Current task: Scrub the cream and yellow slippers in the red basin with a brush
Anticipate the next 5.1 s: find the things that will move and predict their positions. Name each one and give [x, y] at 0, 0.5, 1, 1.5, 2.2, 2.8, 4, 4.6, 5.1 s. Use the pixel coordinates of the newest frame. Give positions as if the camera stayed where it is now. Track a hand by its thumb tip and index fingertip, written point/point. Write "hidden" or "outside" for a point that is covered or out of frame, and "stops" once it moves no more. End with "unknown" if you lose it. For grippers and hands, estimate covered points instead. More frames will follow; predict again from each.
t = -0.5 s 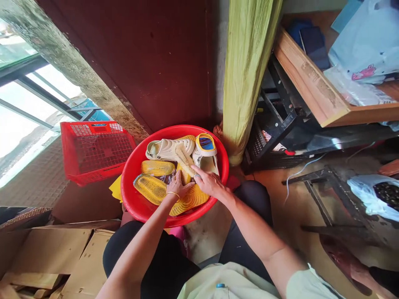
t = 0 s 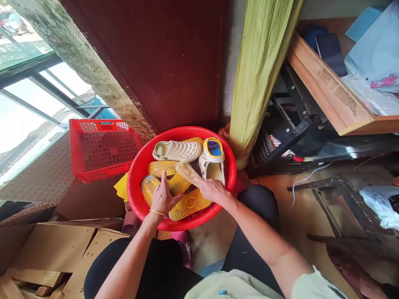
scrubbing brush: [190, 175] [179, 183] [171, 192] [185, 185] [175, 195] [194, 179] [190, 180] [190, 164] [176, 182]
yellow slipper with green cartoon decoration: [177, 185] [167, 191] [166, 190] [169, 190] [174, 187] [175, 186] [172, 184] [171, 188] [171, 191]
left hand: [182, 194]/[164, 171] [172, 199]/[152, 177] [169, 202]/[149, 180] [172, 197]/[154, 178] [172, 196]/[155, 176] [165, 200]/[165, 184] [175, 194]/[165, 180] unknown
right hand: [202, 186]/[195, 174] [193, 199]/[183, 188] [188, 206]/[179, 195] [191, 197]/[185, 192] [191, 204]/[180, 198] [199, 192]/[196, 187] [201, 194]/[192, 185] [195, 185]/[190, 173] [192, 195]/[183, 183]

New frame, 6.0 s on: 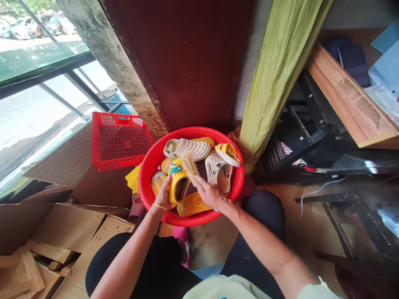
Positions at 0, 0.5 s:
scrubbing brush: [192, 171] [192, 191]
right hand: [200, 188]/[195, 176] [192, 195]/[187, 184]

